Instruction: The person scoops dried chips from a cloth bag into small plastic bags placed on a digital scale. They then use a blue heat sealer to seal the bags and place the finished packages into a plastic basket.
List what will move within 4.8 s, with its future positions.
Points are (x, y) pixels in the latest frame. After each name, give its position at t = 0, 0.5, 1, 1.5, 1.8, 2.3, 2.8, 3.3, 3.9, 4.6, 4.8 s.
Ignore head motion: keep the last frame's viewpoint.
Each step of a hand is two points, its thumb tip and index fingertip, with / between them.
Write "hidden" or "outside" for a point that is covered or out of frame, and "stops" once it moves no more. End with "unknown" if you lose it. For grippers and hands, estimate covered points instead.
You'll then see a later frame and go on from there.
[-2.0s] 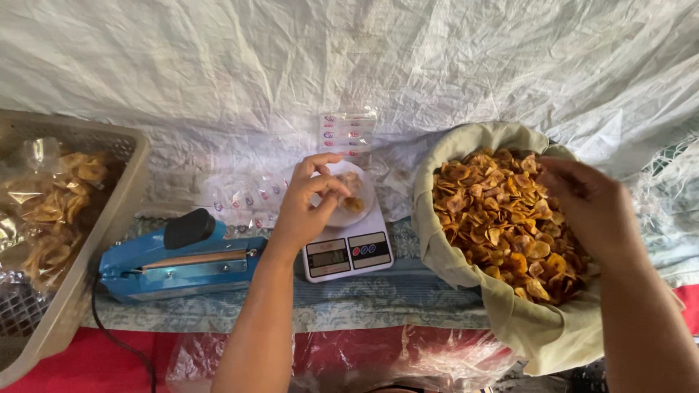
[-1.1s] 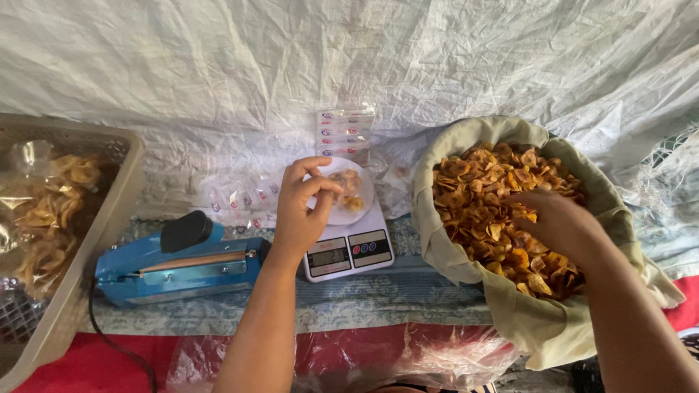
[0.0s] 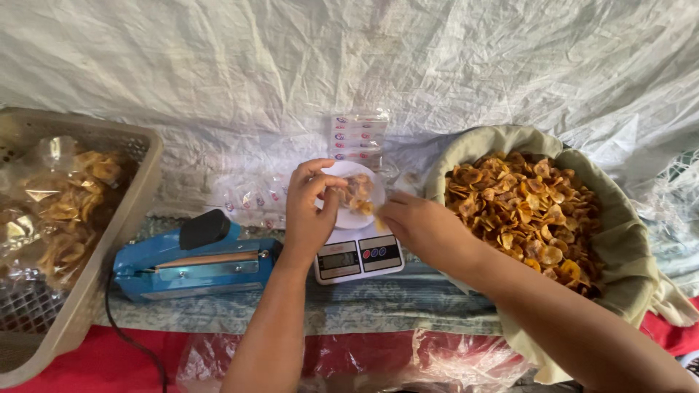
small clear bag of chips: (357, 195) (355, 193) (360, 201) (368, 194) (377, 213) (382, 207) (379, 200) (342, 191) (328, 186) stops
left hand: (333, 191)/(344, 185) (340, 210)/(354, 207) (355, 218)/(363, 216) (338, 206)/(342, 197) (340, 211)/(338, 205) (355, 201)/(348, 199) (357, 197)/(335, 162) (322, 173)/(323, 179) (307, 166)/(310, 170) (302, 169)/(307, 164) (300, 169)/(306, 170)
right hand: (388, 226)/(376, 216) (422, 210)/(413, 199) (404, 236)/(374, 207) (410, 208)/(401, 195) (396, 211)/(408, 206) (399, 192)/(398, 187) (393, 177)/(388, 151) (361, 172)/(361, 159) (356, 152)/(348, 157) (363, 153)/(354, 157) (360, 154)/(348, 158)

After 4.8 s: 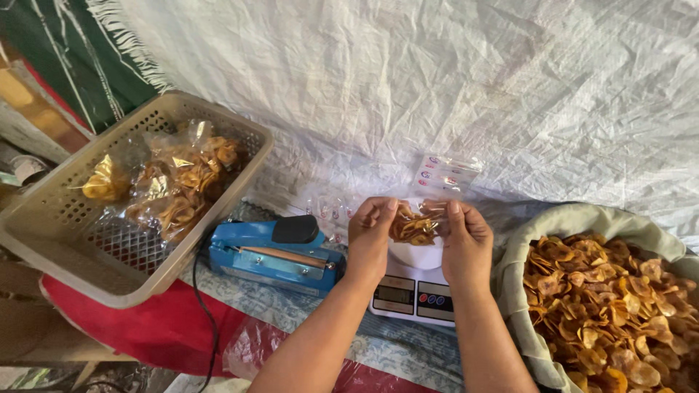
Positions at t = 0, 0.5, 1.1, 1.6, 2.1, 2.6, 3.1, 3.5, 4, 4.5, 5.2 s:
small clear bag of chips: (416, 223) (415, 225) (412, 231) (415, 236) (374, 201) (288, 254) (273, 256) (275, 255) (272, 256) (271, 252) (283, 236)
left hand: (394, 203)/(398, 205) (398, 205)/(402, 204) (393, 203)/(397, 208) (395, 205)/(399, 209) (345, 270)/(340, 246) (277, 281)/(270, 261) (282, 274)/(269, 260) (286, 272)/(270, 259) (288, 273)/(264, 257) (291, 272)/(257, 254) (297, 273)/(261, 255)
right hand: (456, 206)/(442, 206) (442, 211)/(437, 204) (442, 217)/(426, 212) (447, 218)/(432, 212) (384, 192)/(371, 187) (306, 268)/(276, 259) (297, 271)/(273, 245) (291, 273)/(263, 252) (281, 260)/(246, 242) (291, 252)/(269, 214) (313, 262)/(302, 232)

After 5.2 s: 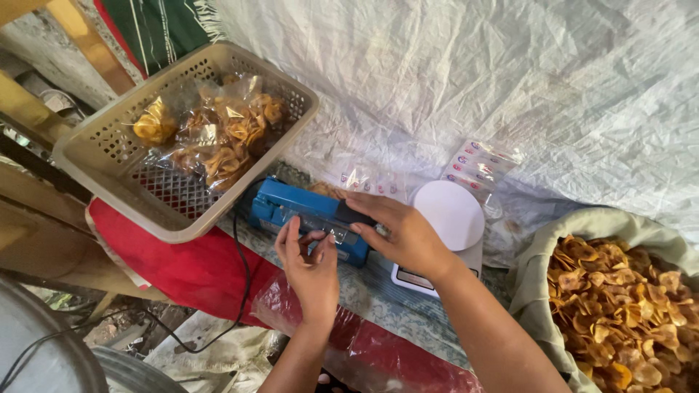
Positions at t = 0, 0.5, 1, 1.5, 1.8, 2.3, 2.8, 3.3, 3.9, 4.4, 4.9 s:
small clear bag of chips: (324, 201) (326, 200) (325, 198) (326, 198) (326, 198) (322, 199) (322, 215) (322, 200) stops
left hand: (333, 239)/(301, 216) (333, 240)/(299, 216) (321, 233)/(300, 220) (325, 232)/(308, 218) (327, 233)/(308, 216) (328, 233)/(307, 217) (327, 231)/(305, 212) (328, 233)/(296, 210) (330, 234)/(287, 207) (326, 238)/(284, 212) (317, 228)/(321, 235)
right hand: (356, 229)/(350, 199) (356, 228)/(345, 205) (356, 231)/(347, 211) (358, 231)/(350, 209) (357, 232)/(350, 209) (359, 231)/(346, 207) (347, 214)/(331, 192) (353, 228)/(337, 203) (352, 234)/(339, 209) (350, 235)/(339, 212) (351, 229)/(345, 210)

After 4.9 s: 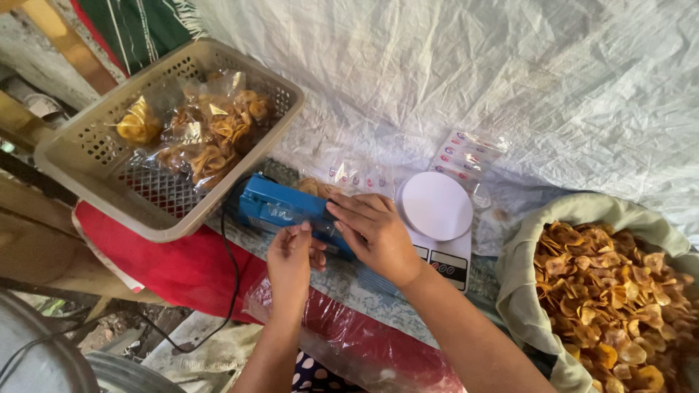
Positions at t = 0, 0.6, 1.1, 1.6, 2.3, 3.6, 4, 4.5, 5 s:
small clear bag of chips: (310, 195) (312, 197) (310, 197) (320, 222) (463, 212) (428, 213) (292, 211) stops
left hand: (305, 225)/(310, 233) (312, 224)/(316, 235) (316, 227)/(321, 233) (317, 223)/(324, 229) (462, 175)/(443, 149) (397, 227)/(387, 194) (292, 241)/(293, 221) (316, 239)/(310, 215) (307, 235)/(292, 219)
right hand: (338, 225)/(331, 206) (339, 227)/(332, 208) (339, 228)/(330, 208) (347, 213)/(329, 192) (462, 219)/(450, 203) (441, 196)/(428, 192) (320, 230)/(304, 214) (324, 233)/(308, 215) (323, 226)/(305, 203)

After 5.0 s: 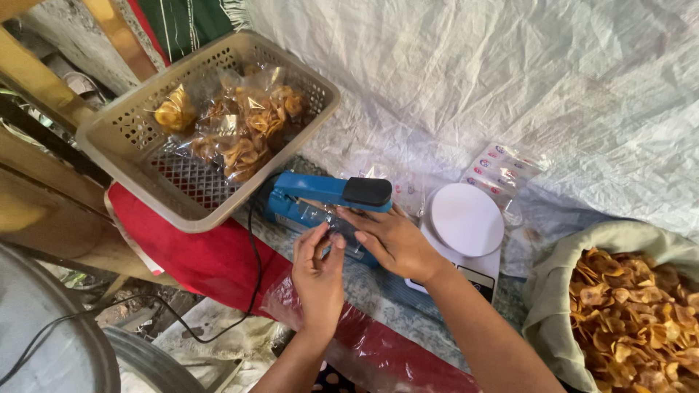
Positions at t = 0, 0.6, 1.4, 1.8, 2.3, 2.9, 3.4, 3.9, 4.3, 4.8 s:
small clear bag of chips: (337, 222) (334, 220) (339, 220) (343, 202) (344, 207) (344, 205) stops
left hand: (340, 243)/(327, 225) (340, 243)/(316, 217) (347, 242)/(314, 212) (348, 240)/(312, 212) (349, 242)/(314, 211) (348, 243)/(313, 214) (345, 241)/(312, 216) (322, 237)/(311, 228) (322, 239)/(338, 246) (337, 233)/(348, 242)
right hand: (360, 237)/(344, 210) (348, 232)/(330, 205) (397, 211)/(386, 179) (374, 238)/(364, 208) (374, 238)/(363, 210) (374, 235)/(364, 208) (376, 238)/(368, 214) stops

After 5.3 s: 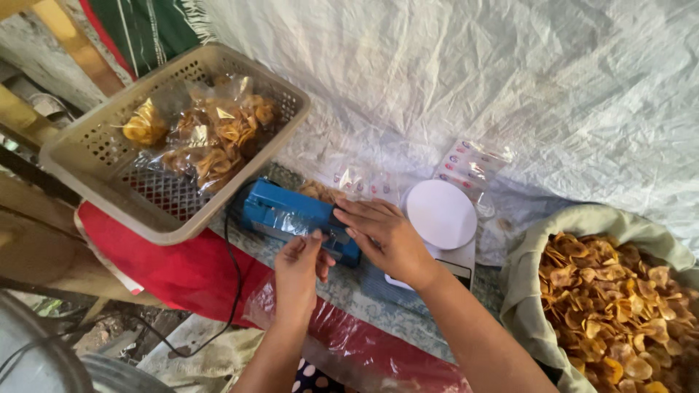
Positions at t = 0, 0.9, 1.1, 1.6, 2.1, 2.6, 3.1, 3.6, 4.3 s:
small clear bag of chips: (316, 199) (418, 232) (458, 237) (452, 236) (444, 238) (383, 160) (245, 115) stops
blue heat sealer: (300, 218) (322, 223) stops
empty clear plastic bag: hidden hidden hidden hidden hidden hidden (498, 216) (489, 199) (517, 182)
left hand: (316, 231)/(323, 241) (413, 218)/(411, 225) (468, 208)/(456, 207) (443, 226)/(450, 213) (444, 226)/(450, 213) (369, 122)/(369, 115) (359, 96)/(333, 48) (503, 194)/(499, 168) (516, 178)/(511, 178)
right hand: (350, 231)/(336, 211) (416, 244)/(421, 193) (439, 231)/(435, 211) (453, 230)/(440, 215) (453, 233)/(442, 220) (498, 230)/(469, 215) (495, 233)/(502, 215) (497, 226)/(498, 222) (539, 204)/(553, 186)

